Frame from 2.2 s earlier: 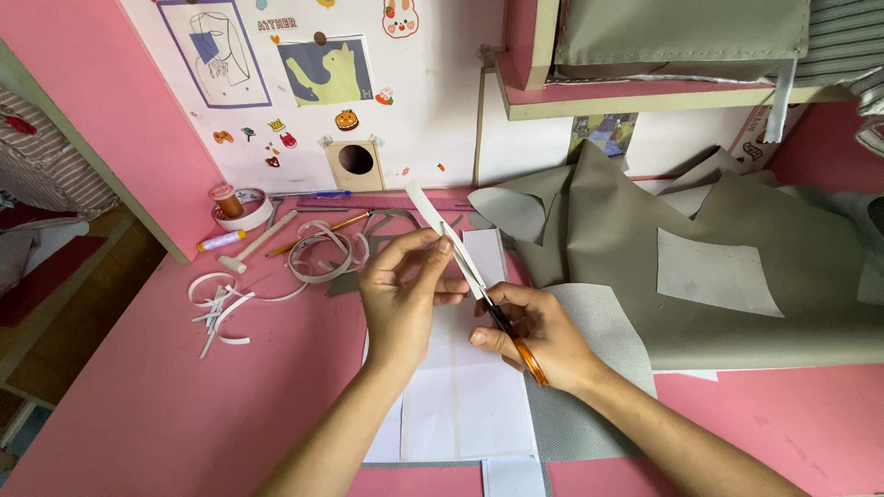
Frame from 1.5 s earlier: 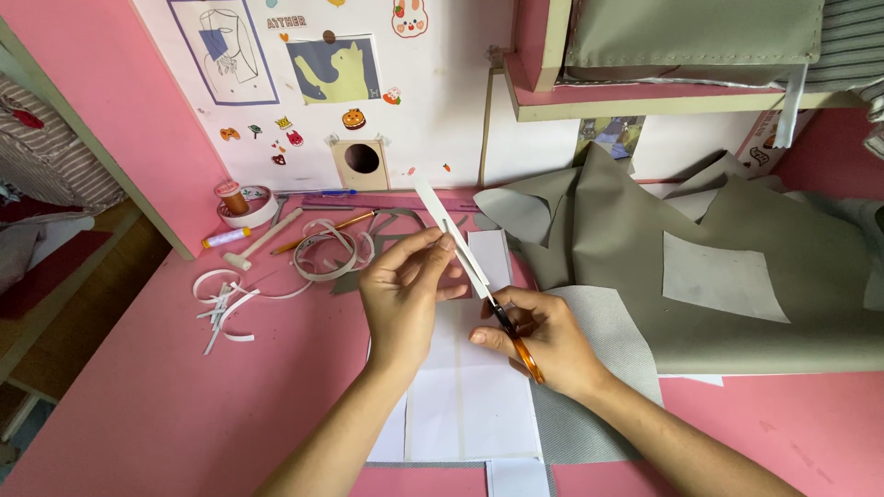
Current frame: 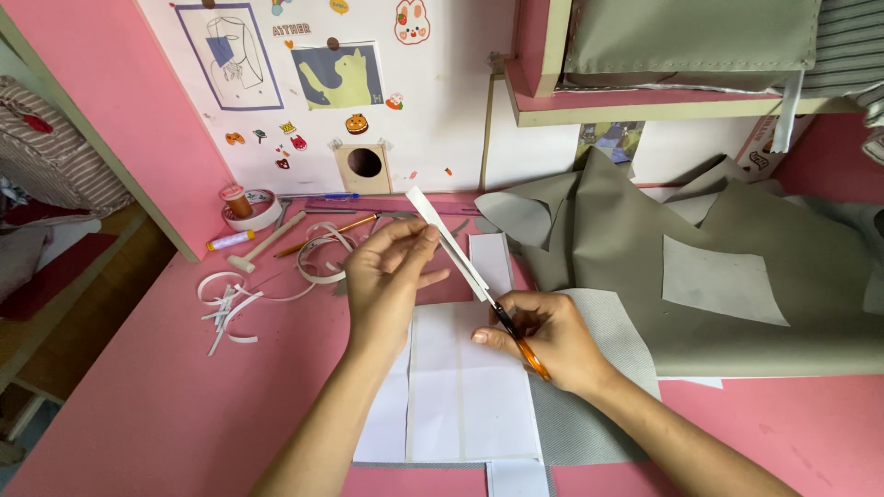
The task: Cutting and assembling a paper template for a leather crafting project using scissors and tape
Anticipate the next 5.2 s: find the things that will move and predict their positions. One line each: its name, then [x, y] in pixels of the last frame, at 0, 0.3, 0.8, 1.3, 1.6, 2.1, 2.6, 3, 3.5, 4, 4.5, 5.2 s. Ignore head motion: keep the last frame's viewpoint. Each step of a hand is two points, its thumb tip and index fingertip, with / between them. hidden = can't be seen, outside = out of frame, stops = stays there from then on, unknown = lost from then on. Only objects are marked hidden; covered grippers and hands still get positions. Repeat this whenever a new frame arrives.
white double-sided tape strip: [447, 242] [451, 245] [441, 243] [479, 262] [481, 265] [477, 263] [475, 266] [464, 275] [467, 275] [464, 273] [466, 281] [481, 285]
left hand: [437, 231]/[432, 225] [436, 231]/[432, 229] [425, 225]/[424, 223] [470, 250]/[469, 246] [473, 252]/[473, 252] [472, 250]/[472, 252] [456, 235]/[451, 234] [446, 241]/[443, 235] [445, 242]/[442, 236] [445, 243]/[443, 237] [443, 242]/[440, 245] [461, 258]/[460, 256]
right hand: [478, 334]/[489, 325] [480, 330]/[481, 324] [487, 333]/[489, 334] [482, 334]/[486, 317] [475, 331]/[484, 311] [475, 324]/[486, 314] [482, 322]/[494, 310] [477, 333]/[486, 318] [476, 334]/[489, 321] [477, 338]/[491, 326] [455, 363]/[496, 325] [457, 367]/[502, 316]

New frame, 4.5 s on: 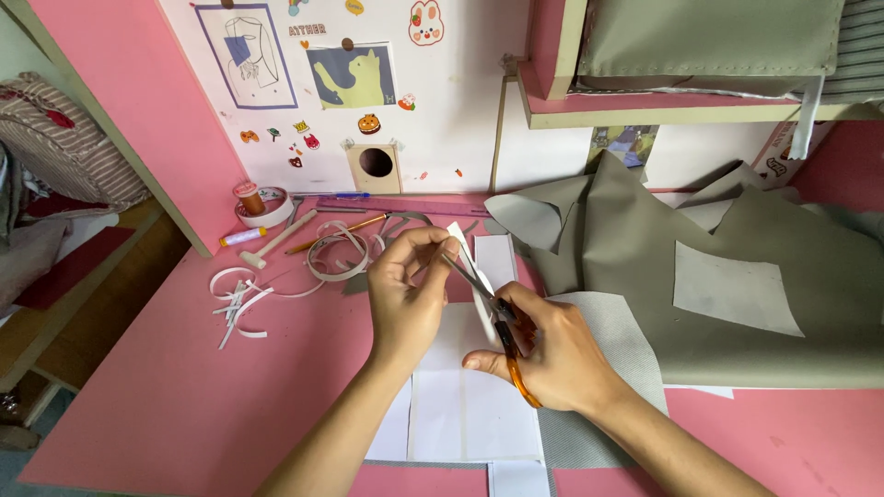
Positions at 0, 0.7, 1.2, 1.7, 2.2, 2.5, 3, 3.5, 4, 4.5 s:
orange-handled scissors: [499, 311] [509, 304] [517, 302] [517, 304] [516, 303] [517, 296] [515, 303] [529, 323] [521, 320] [531, 318]
white double-sided tape strip: [475, 282] [491, 286] [496, 288] [493, 283] [489, 278] [494, 275] [471, 278] [435, 256] [454, 272] [470, 280]
left hand: [453, 242]/[450, 245] [471, 258]/[470, 256] [473, 269]/[469, 265] [469, 268]/[467, 262] [467, 261]/[460, 260] [468, 273]/[467, 269] [455, 266]/[457, 257] [417, 224]/[407, 223] [434, 232]/[425, 238] [453, 242]/[447, 241]
right hand: [462, 364]/[505, 327] [465, 368]/[511, 318] [468, 372]/[505, 316] [474, 378]/[502, 314] [475, 377]/[501, 315] [468, 379]/[513, 292] [483, 382]/[512, 289] [512, 367]/[522, 354] [494, 350]/[519, 352] [510, 355]/[518, 348]

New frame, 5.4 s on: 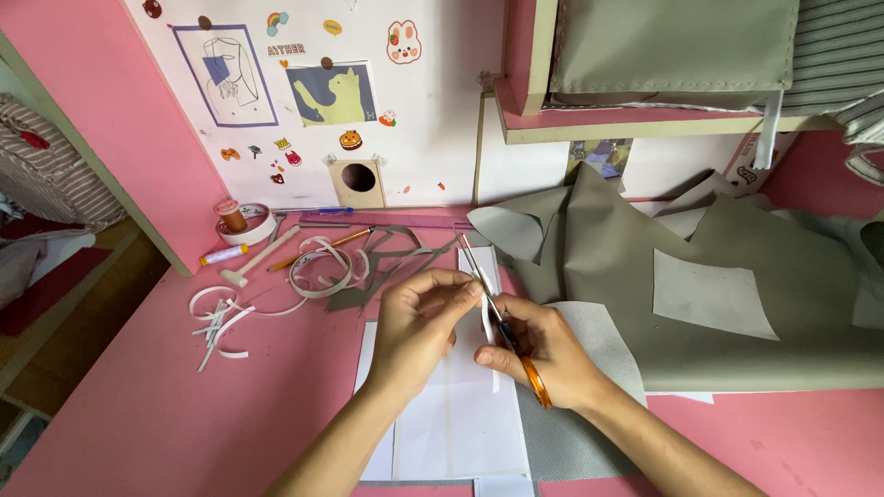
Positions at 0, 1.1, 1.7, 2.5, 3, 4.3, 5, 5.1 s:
orange-handled scissors: [504, 329] [516, 294] [512, 313] [579, 346] stops
white double-sided tape strip: [486, 311] [506, 271] [519, 266] [540, 386] outside [417, 352] [407, 367] [405, 371]
white tape strip with peel-off backing: hidden hidden hidden [518, 311] [525, 402] outside [458, 470] [460, 471]
left hand: [477, 287]/[475, 291] [416, 254]/[359, 196] [465, 288]/[456, 254] [422, 320]/[487, 265] [441, 461]/[471, 371] outside/[286, 392] [387, 483]/[303, 356] [390, 483]/[309, 356]
right hand: [474, 356]/[483, 340] [501, 320]/[524, 282] [497, 348]/[524, 294] [551, 316]/[525, 303] [587, 444]/[577, 433] outside/[525, 495] [519, 456]/[517, 424] [517, 458]/[525, 428]

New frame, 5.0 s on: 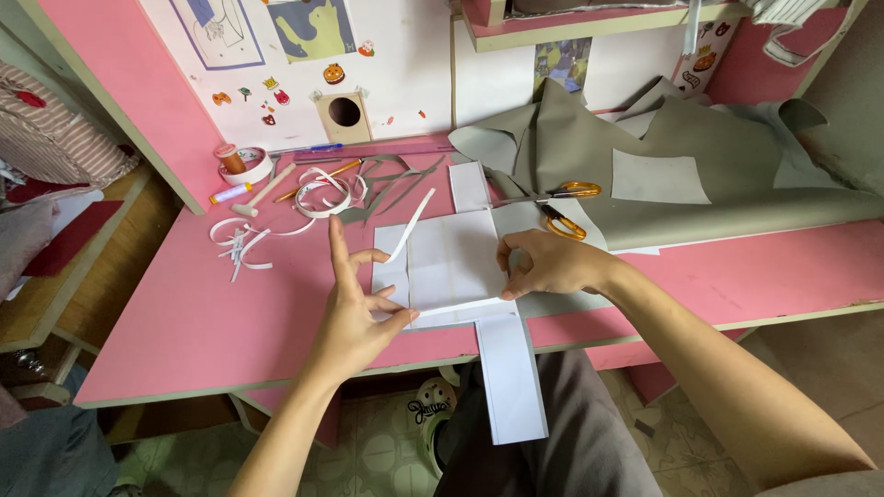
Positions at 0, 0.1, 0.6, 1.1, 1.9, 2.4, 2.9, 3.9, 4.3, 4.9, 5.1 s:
white double-sided tape strip: [413, 225] [411, 230] [415, 248] [412, 249] [413, 252] [421, 257] [416, 245] [415, 175] [384, 184] [440, 180] [495, 168]
white tape strip with peel-off backing: [460, 305] [461, 306] [459, 307] [458, 309] [454, 315] [459, 320] [464, 321] [468, 325] [476, 322] [494, 320] [494, 320]
left hand: [407, 315]/[331, 221] [409, 315]/[334, 222] [410, 316]/[338, 213] [410, 318]/[347, 210] [414, 312]/[352, 192] [417, 321]/[381, 193] [409, 325]/[395, 195] [481, 320]/[427, 200] [437, 322]/[366, 212] [423, 297]/[399, 212] [492, 308]/[479, 224]
right hand: [507, 297]/[503, 277] [505, 301]/[510, 282] [507, 309]/[526, 284] [504, 310]/[520, 284] [508, 313]/[517, 290] [509, 313]/[518, 294] [511, 309]/[527, 281] [507, 308]/[538, 285] [506, 311]/[538, 291] [533, 293]/[527, 283] [534, 298]/[524, 278]

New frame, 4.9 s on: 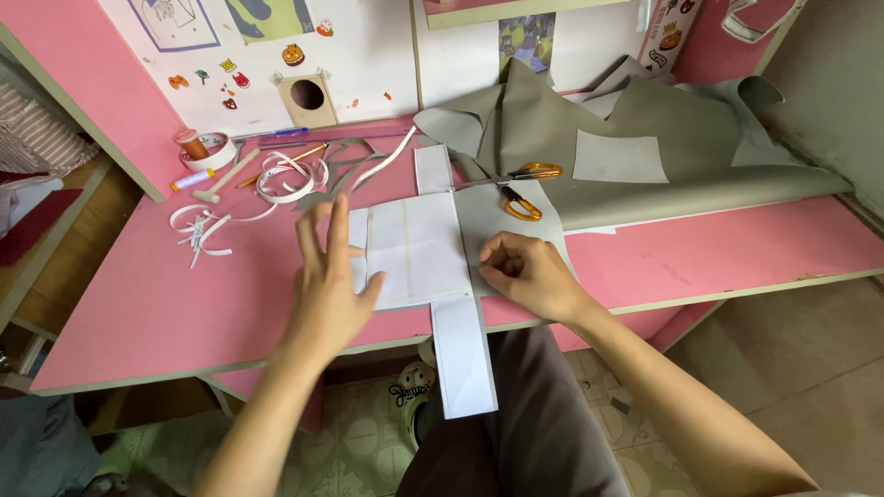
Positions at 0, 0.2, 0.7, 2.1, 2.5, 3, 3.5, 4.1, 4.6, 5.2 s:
white double-sided tape strip: [385, 162] [439, 148] [483, 181] [499, 202] [500, 204] [501, 204] [481, 208] [478, 206] [490, 227] [348, 185]
white tape strip with peel-off backing: [421, 300] [421, 300] [421, 300] [421, 300] [421, 300] [421, 300] [421, 300] [421, 300] [421, 300] [328, 259]
left hand: [375, 280]/[341, 195] [443, 290]/[422, 205] [458, 282]/[507, 194] [465, 285]/[485, 166] [465, 284]/[486, 166] [466, 281]/[492, 167] [461, 290]/[465, 171] [468, 284]/[500, 172] [475, 292]/[525, 192] [272, 247]/[151, 167]
right hand: [488, 275]/[482, 264] [488, 279]/[478, 260] [502, 270]/[488, 246] [505, 275]/[499, 242] [504, 275]/[499, 242] [502, 275]/[498, 242] [503, 275]/[497, 243] [499, 279]/[492, 243] [500, 279]/[494, 244] [499, 291]/[472, 292]

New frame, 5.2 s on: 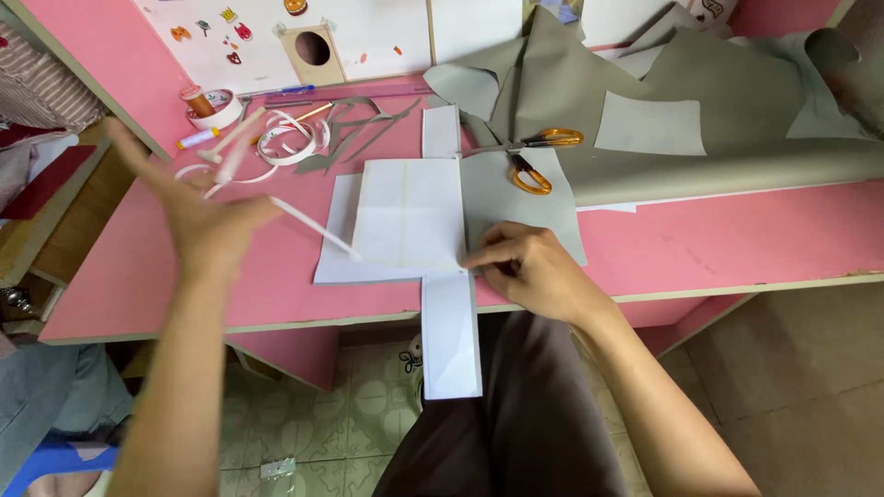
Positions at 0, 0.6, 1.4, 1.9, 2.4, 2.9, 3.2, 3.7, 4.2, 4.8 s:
orange-handled scissors: [515, 150] [515, 150] [515, 150] [530, 131] [566, 118] stops
white double-sided tape strip: [332, 145] [202, 100] [381, 153] [392, 146] [406, 122] [413, 138] [407, 157] [402, 189] stops
white tape strip with peel-off backing: [312, 225] [247, 176] [252, 170] stops
left hand: [254, 209]/[118, 119] [225, 148]/[128, 51] [360, 162]/[366, 164] [361, 141]/[375, 132] [349, 149]/[372, 121] [359, 149]/[368, 130] [358, 158]/[363, 144] [363, 195]/[347, 175] stops
right hand: [492, 268]/[461, 268] [487, 266]/[471, 215] [483, 270]/[470, 252] [530, 138]/[527, 111] [453, 139]/[442, 146] [455, 121]/[455, 138] [445, 148]/[452, 155] [436, 180]/[450, 185] stops

